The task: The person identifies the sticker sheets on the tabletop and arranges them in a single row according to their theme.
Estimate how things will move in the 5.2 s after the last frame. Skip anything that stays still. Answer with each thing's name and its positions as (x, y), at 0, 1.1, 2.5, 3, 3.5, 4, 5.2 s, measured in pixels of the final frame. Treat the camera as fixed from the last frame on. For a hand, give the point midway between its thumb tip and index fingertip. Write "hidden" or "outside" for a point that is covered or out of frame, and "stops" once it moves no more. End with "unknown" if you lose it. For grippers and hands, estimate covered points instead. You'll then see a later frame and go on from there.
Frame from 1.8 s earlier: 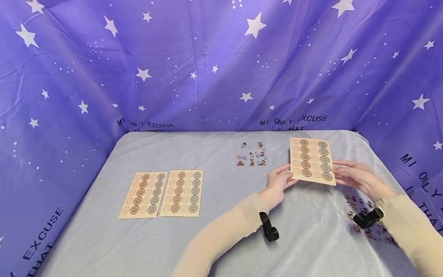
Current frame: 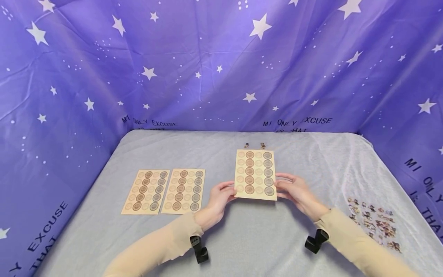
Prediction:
tan sheet of round stickers: (255, 174) (236, 182) (226, 190) stops
left hand: (239, 188) (219, 197) (209, 204) (210, 204) (210, 204) (209, 202) (224, 177)
right hand: (279, 180) (259, 189) (248, 197) (247, 198) (247, 200) (248, 200) (269, 179)

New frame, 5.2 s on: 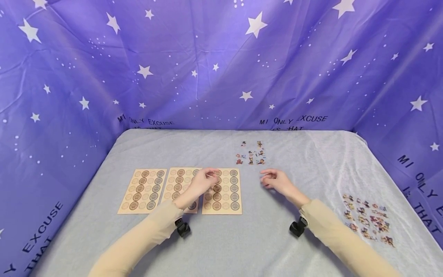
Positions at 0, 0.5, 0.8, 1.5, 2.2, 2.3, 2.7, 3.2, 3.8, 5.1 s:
clear sheet with a few cartoon stickers: (251, 152) (251, 152) (251, 152) (251, 152) (251, 152) (251, 152) (251, 152) (250, 153) (250, 153) (258, 159)
left hand: (221, 176) (229, 165) (233, 161) (237, 154) (238, 153) (238, 154) (237, 154) (237, 154) (238, 154) (245, 160)
right hand: (265, 177) (270, 169) (271, 165) (274, 156) (271, 153) (270, 153) (270, 154) (269, 154) (267, 154) (281, 162)

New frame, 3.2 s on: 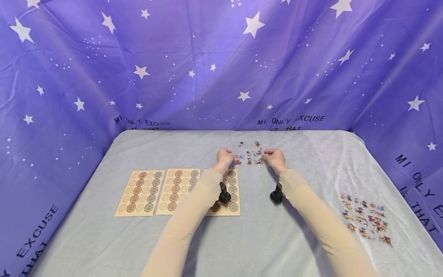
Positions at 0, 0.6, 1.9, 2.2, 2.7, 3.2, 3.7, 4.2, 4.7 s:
clear sheet with a few cartoon stickers: (248, 153) (248, 154) (257, 159) (259, 163) (261, 171) (263, 179) (263, 185) (263, 189) (263, 190)
left hand: (235, 154) (237, 155) (243, 160) (244, 164) (246, 172) (247, 180) (247, 185) (246, 188) (247, 190)
right hand: (267, 154) (265, 154) (279, 162) (282, 166) (286, 174) (287, 182) (286, 188) (285, 192) (285, 194)

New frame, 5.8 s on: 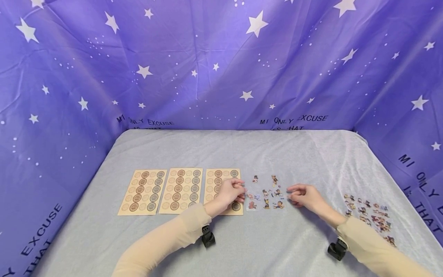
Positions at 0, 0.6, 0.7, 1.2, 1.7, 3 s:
left hand: (249, 188) (259, 189) (261, 189) (274, 191) (291, 195) (333, 211)
right hand: (292, 196) (308, 200) (312, 200) (331, 201) (353, 200) (386, 205)

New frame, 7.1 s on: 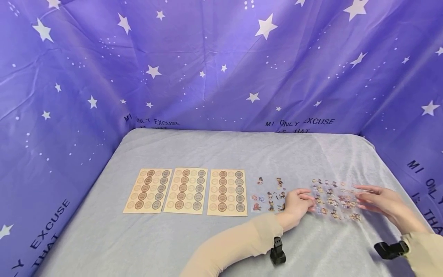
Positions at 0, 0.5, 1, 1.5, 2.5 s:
clear sheet full of cartoon stickers: (334, 199) (324, 196) (316, 193) stops
left hand: (319, 197) (310, 194) (302, 193) (299, 192) unknown
right hand: (361, 193) (348, 187) (339, 185) (335, 184) unknown

